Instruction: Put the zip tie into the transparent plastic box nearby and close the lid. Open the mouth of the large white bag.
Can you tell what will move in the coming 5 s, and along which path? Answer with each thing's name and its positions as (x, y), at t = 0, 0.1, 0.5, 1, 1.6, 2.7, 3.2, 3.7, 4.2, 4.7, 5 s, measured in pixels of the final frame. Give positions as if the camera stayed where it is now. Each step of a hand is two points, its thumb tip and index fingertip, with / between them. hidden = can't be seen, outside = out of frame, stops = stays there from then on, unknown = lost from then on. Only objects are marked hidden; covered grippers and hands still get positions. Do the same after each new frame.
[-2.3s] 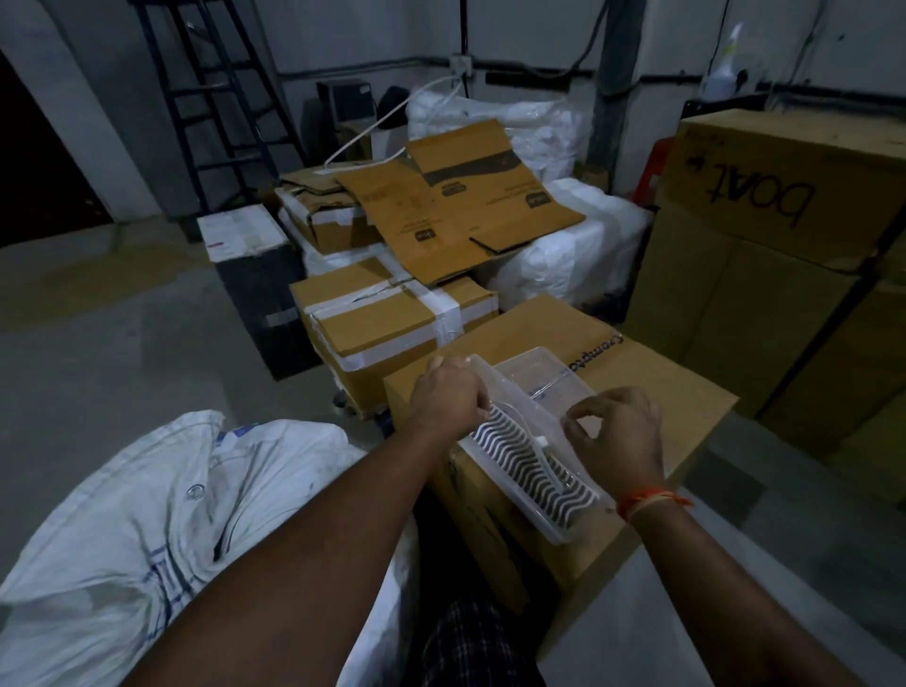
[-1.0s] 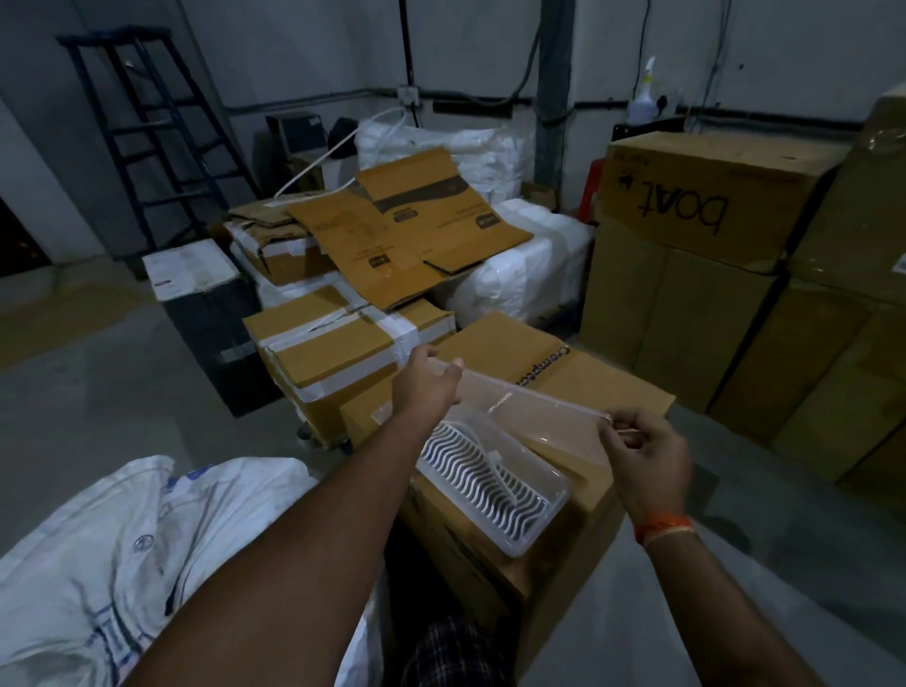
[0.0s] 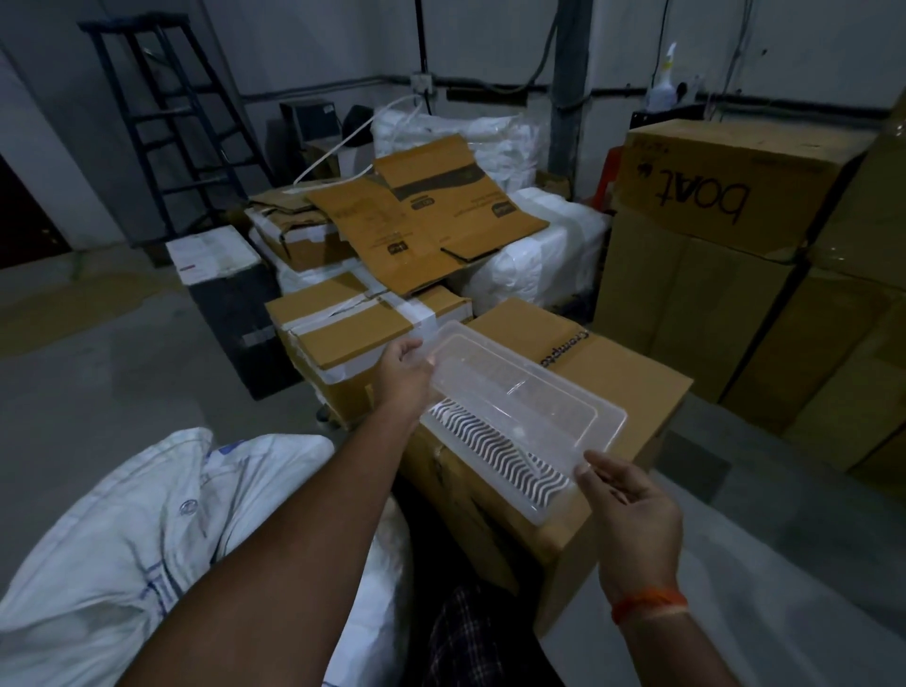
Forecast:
transparent plastic lid: (517, 399) (514, 407) (497, 432) (499, 431) (503, 438) (493, 435) (492, 417) stops
large white woven bag: (191, 559) (191, 559) (191, 559) (191, 559) (191, 559) (191, 559) (191, 559) (191, 559) (178, 634) (186, 633) (192, 686)
left hand: (432, 353)/(420, 343) (424, 363)/(412, 354) (411, 394)/(405, 376) (415, 391)/(412, 377) (430, 371)/(442, 366) (449, 423)/(445, 415) (346, 473)/(343, 462) (129, 627)/(122, 615) (131, 569)/(97, 562) (121, 621)/(97, 604) outside
right hand: (583, 467)/(590, 451) (575, 472)/(583, 458) (552, 496)/(555, 487) (551, 490)/(549, 482) (584, 451)/(585, 438) (517, 405)/(504, 397) (454, 413)/(445, 401) (218, 569)/(205, 559) (150, 557)/(160, 509) (187, 562)/(183, 522) (251, 650)/(236, 610)

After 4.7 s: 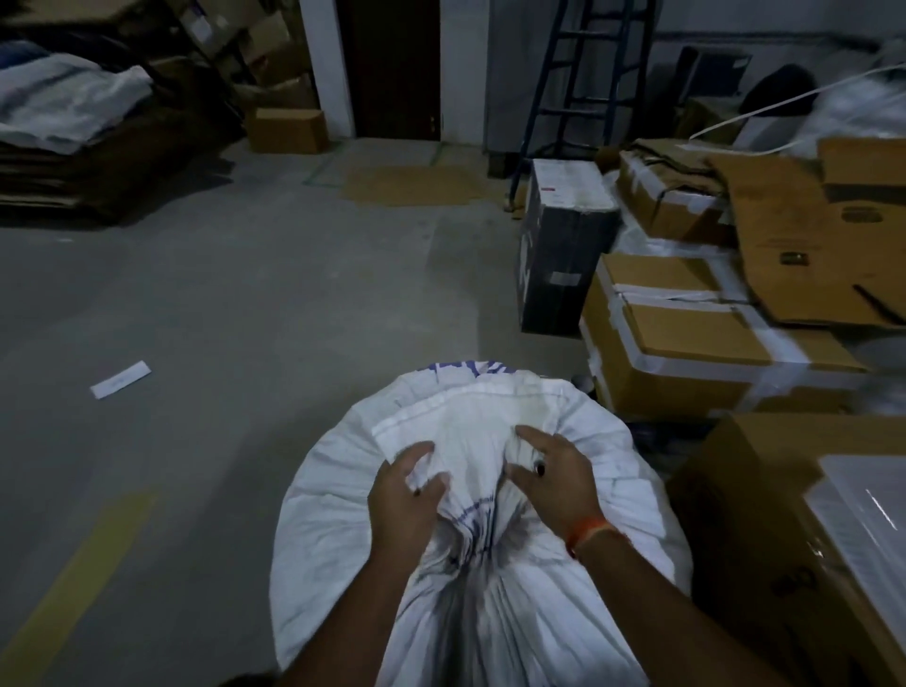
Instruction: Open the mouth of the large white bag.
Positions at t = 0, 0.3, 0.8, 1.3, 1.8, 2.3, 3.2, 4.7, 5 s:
large white woven bag: (478, 524) (482, 597) (481, 673) (483, 644) (477, 626) (503, 616) (482, 542) (484, 564) (485, 592)
left hand: (445, 476)/(435, 449) (452, 595)/(447, 551) (439, 647)/(447, 601) (429, 653)/(436, 602) (437, 643)/(459, 610) (326, 483)/(329, 481) (331, 446)/(338, 412) (323, 497)/(323, 461) (328, 515)/(322, 472)
right hand: (508, 469)/(516, 432) (537, 598)/(538, 550) (556, 664)/(556, 618) (539, 660)/(540, 634) (580, 480)/(583, 463) (593, 483)/(585, 449) (582, 400)/(579, 334) (654, 485)/(642, 485) (643, 499)/(626, 454)

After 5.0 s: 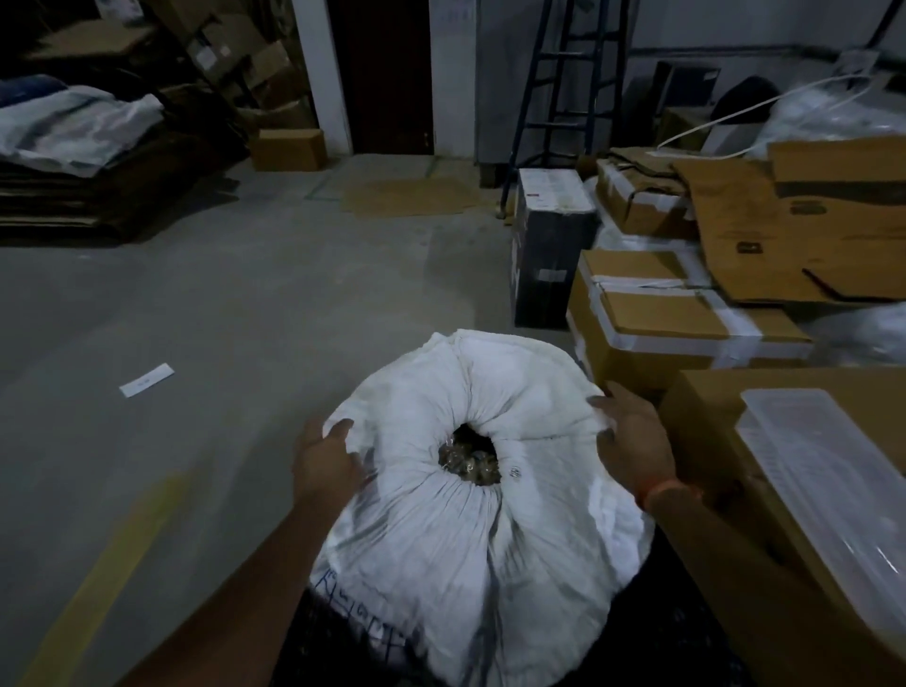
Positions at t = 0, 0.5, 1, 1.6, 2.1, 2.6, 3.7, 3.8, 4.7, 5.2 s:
large white woven bag: (481, 499) (477, 518) (475, 527) (479, 529) (477, 523) (484, 487) (494, 453) (493, 456) (479, 479) (482, 505)
left hand: (352, 458)/(346, 426) (390, 533)/(381, 515) (324, 536)/(319, 516) (424, 680)/(448, 569) (445, 566)/(439, 484) (396, 406)/(402, 390) (378, 396)/(391, 375) (387, 385)/(396, 362) (388, 564)/(431, 514) (379, 591)/(406, 592)
right hand: (605, 430)/(592, 396) (562, 529)/(563, 505) (643, 537)/(633, 507) (546, 676)/(527, 566) (537, 572)/(509, 501) (563, 416)/(555, 403) (577, 372)/(567, 357) (577, 378)/(563, 363) (557, 523)/(529, 511) (618, 543)/(599, 542)

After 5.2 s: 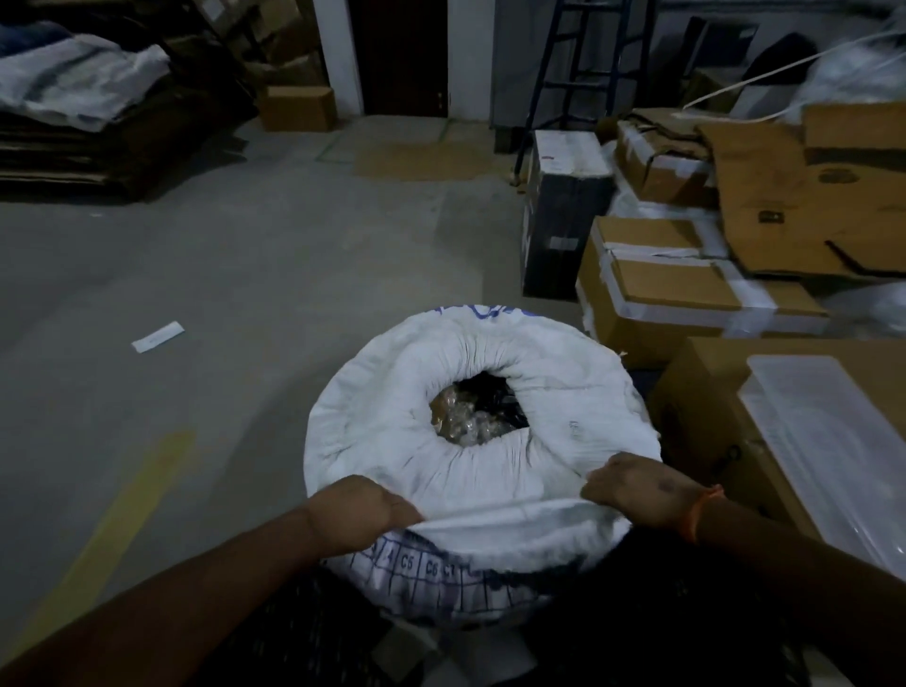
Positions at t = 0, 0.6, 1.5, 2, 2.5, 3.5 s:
large white woven bag: (478, 460) (481, 468) (484, 441) (485, 435) (475, 437) (476, 465)
left hand: (376, 535)/(402, 538) (445, 566)/(441, 554) (405, 383)/(414, 369) (373, 377)/(366, 365) (398, 390)/(407, 377) (397, 552)/(450, 515)
right hand: (610, 501)/(592, 500) (637, 513)/(598, 494) (568, 382)/(560, 364) (591, 357)/(585, 333) (569, 419)/(560, 396) (537, 594)/(514, 531)

